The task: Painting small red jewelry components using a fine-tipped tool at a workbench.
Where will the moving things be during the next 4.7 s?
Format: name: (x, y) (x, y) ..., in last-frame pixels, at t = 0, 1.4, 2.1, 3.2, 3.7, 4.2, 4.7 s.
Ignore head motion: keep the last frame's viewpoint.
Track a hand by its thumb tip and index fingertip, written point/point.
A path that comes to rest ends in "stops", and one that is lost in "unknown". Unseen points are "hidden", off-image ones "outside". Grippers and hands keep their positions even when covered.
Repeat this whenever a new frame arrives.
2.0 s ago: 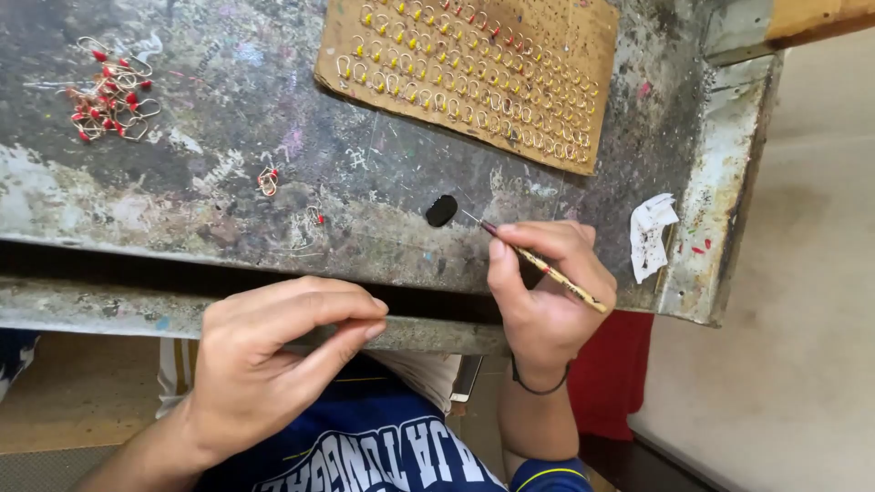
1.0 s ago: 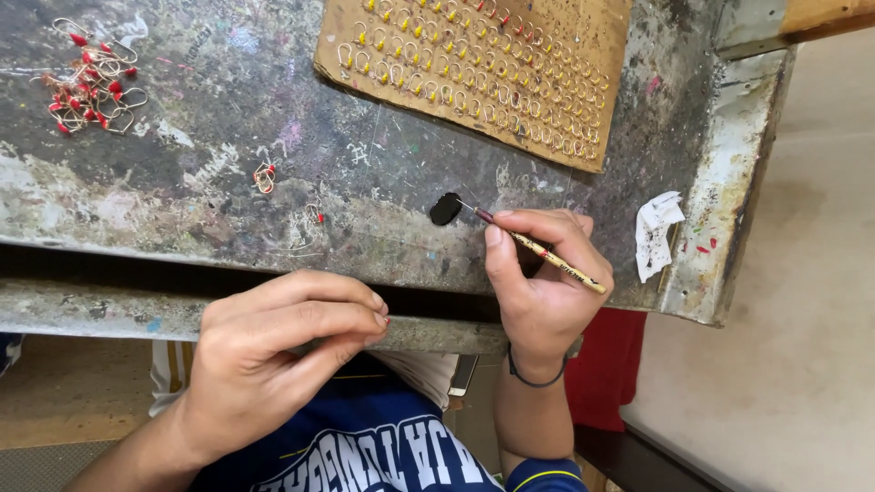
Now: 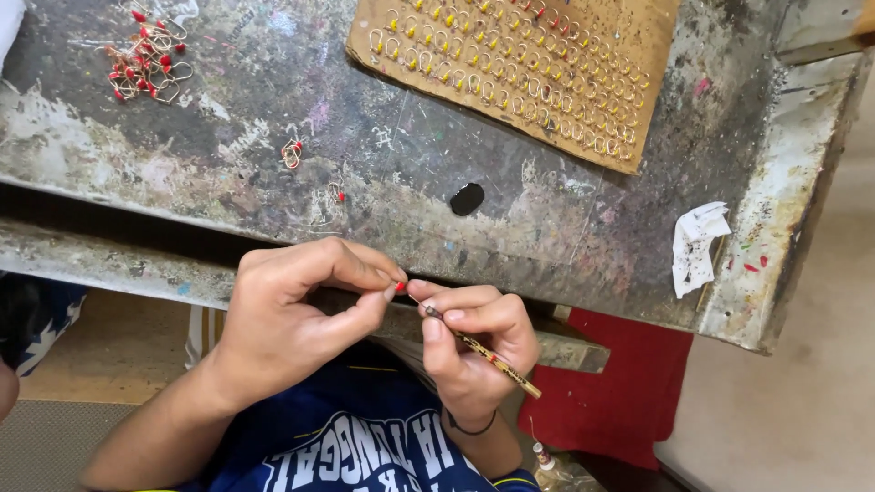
fine-tipped painting tool with patterned yellow handle: (479, 348) (477, 345) (480, 344) (480, 341) (556, 250) (567, 273) (479, 338)
right hand: (430, 313)/(455, 326) (426, 312)/(451, 319) (431, 310)/(455, 319) (431, 311)/(454, 317) (511, 217)/(512, 217) (522, 233)/(527, 230) (425, 306)/(452, 316)

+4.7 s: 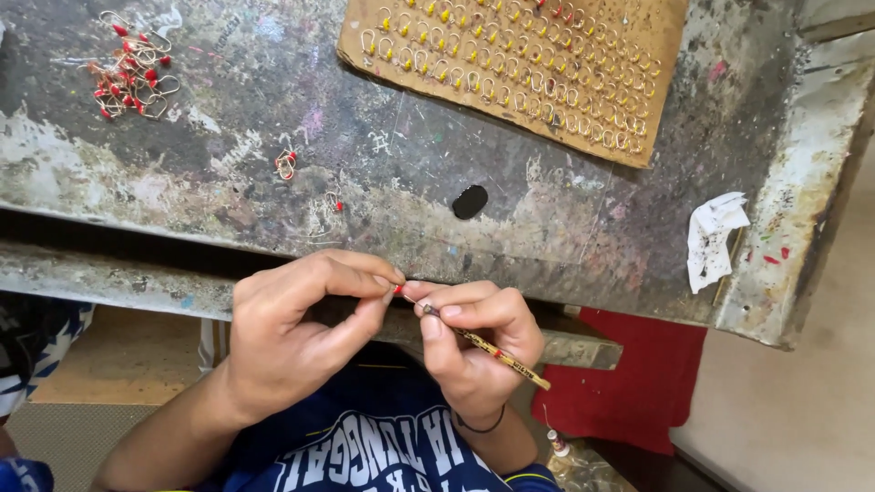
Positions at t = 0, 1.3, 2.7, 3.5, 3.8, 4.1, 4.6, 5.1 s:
fine-tipped painting tool with patterned yellow handle: (484, 344) (479, 344) (567, 254) (565, 366) (487, 361) (483, 356) stops
small wire earring with red bead: (396, 288) (394, 290) (391, 298) (385, 303) (387, 306) (391, 302) stops
left hand: (384, 287)/(381, 298) (387, 288)/(381, 295) (379, 294)/(382, 305) (377, 302)/(371, 311) (379, 310)/(374, 312) (379, 306)/(375, 310) stops
right hand: (428, 313)/(456, 322) (423, 311)/(444, 319) (518, 212)/(518, 218) (513, 316)/(532, 319) (433, 329)/(462, 336) (425, 327)/(448, 334) stops

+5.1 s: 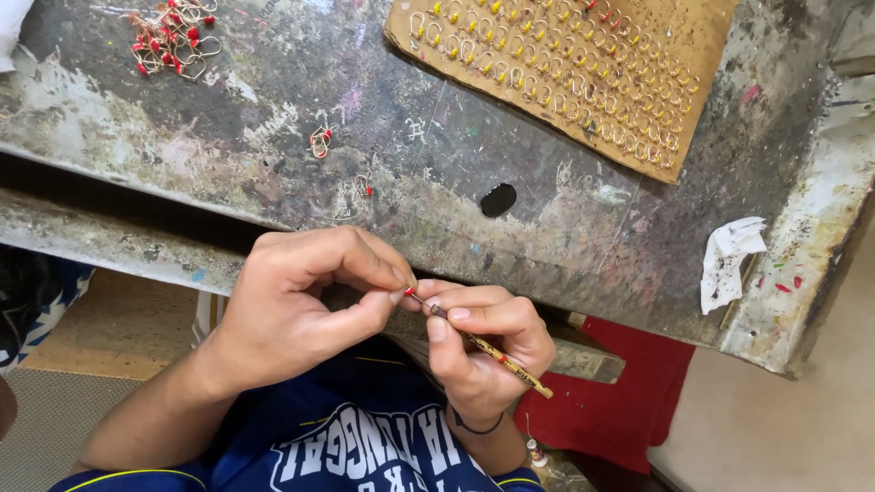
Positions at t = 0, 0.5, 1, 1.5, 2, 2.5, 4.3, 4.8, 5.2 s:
fine-tipped painting tool with patterned yellow handle: (491, 351) (490, 351) (492, 352) (491, 353) (489, 352) (507, 367) (668, 368) stops
small wire earring with red bead: (409, 291) (408, 292) (409, 292) (409, 292) (408, 292) (405, 294) hidden hidden outside
right hand: (434, 317)/(460, 323) (434, 318)/(459, 322) (436, 320)/(459, 324) (434, 320)/(458, 325) (435, 319)/(458, 323) (461, 337)/(488, 336) (648, 321)/(656, 327) (648, 320)/(655, 326) (648, 333)/(658, 333)

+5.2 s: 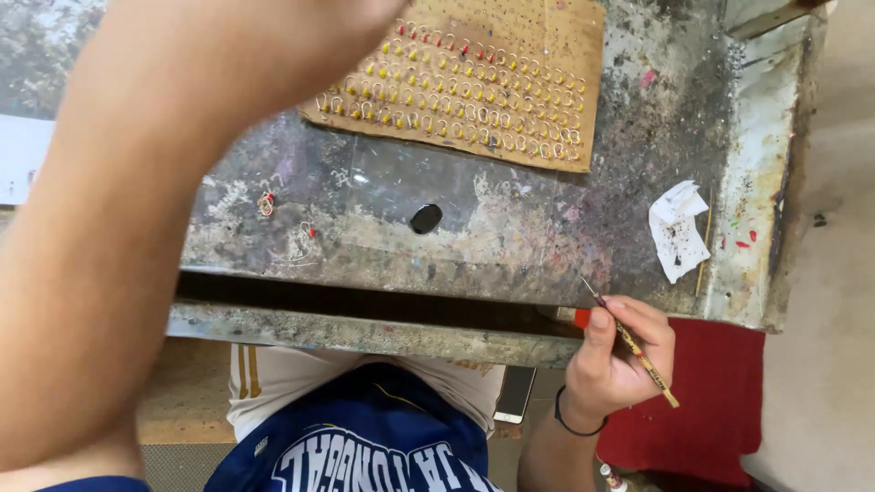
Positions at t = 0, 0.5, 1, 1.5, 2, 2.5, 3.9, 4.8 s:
fine-tipped painting tool with patterned yellow handle: (632, 343) (613, 349) (509, 256) (503, 252) (497, 353) (444, 354) (439, 352) (516, 316)
small wire earring with red bead: (309, 230) (330, 258) (351, 285) (371, 311) (372, 306) (376, 306) (378, 306) (369, 312)
right hand: (603, 309)/(617, 307) (580, 313)/(588, 311) (474, 233)/(473, 235) (467, 230)/(467, 232) (460, 326)/(470, 317) (399, 328)/(424, 336) (395, 326)/(416, 333) (471, 287)/(478, 285)

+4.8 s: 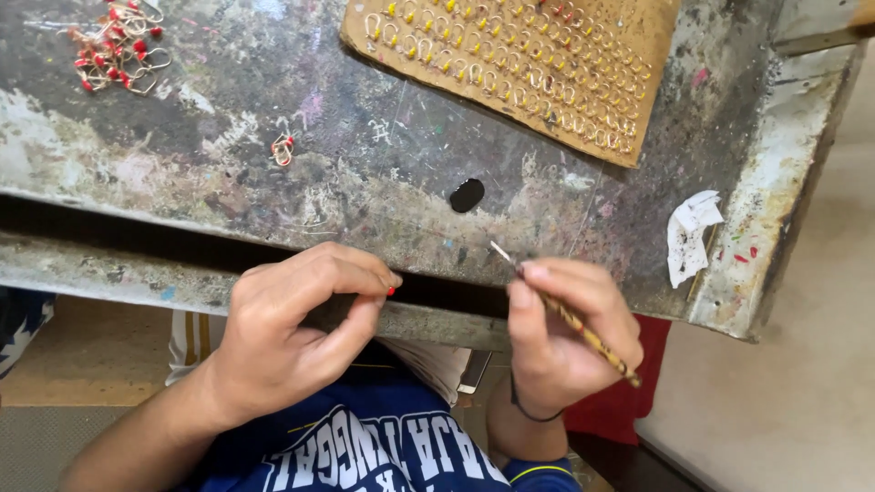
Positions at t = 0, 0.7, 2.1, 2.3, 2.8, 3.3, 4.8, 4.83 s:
fine-tipped painting tool with patterned yellow handle: (567, 316) (553, 246) (480, 340) (479, 340) (478, 341) (479, 340) (549, 248) (549, 248)
right hand: (516, 277)/(527, 277) (510, 211)/(512, 212) (426, 307)/(450, 317) (427, 308)/(451, 318) (426, 307)/(451, 316) (426, 307)/(450, 317) (512, 215)/(516, 216) (512, 215)/(517, 216)

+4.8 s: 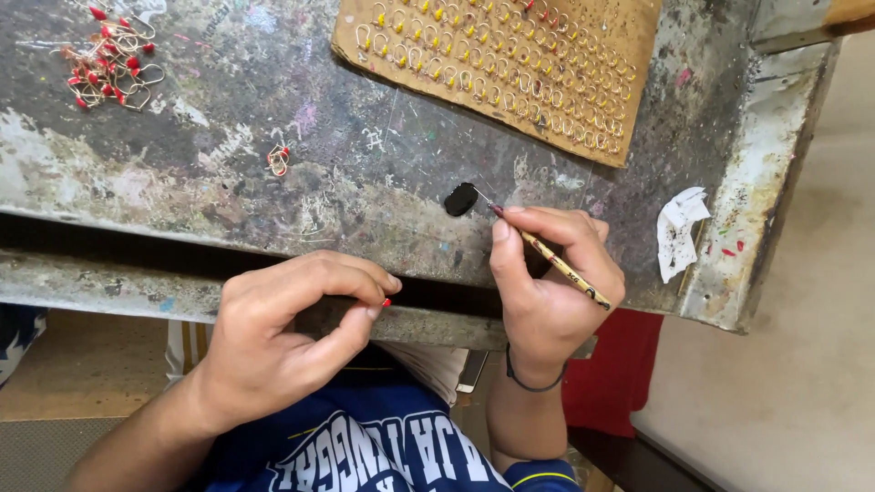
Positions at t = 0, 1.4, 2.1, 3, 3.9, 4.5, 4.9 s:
fine-tipped painting tool with patterned yellow handle: (543, 250) (465, 352) (465, 353) (653, 343) (483, 359) (474, 347) (472, 346)
right hand: (506, 219)/(511, 220) (413, 331)/(436, 333) (410, 331)/(434, 333) (635, 285)/(652, 301) (430, 335)/(458, 341) (418, 322)/(445, 330) (420, 320)/(445, 330)

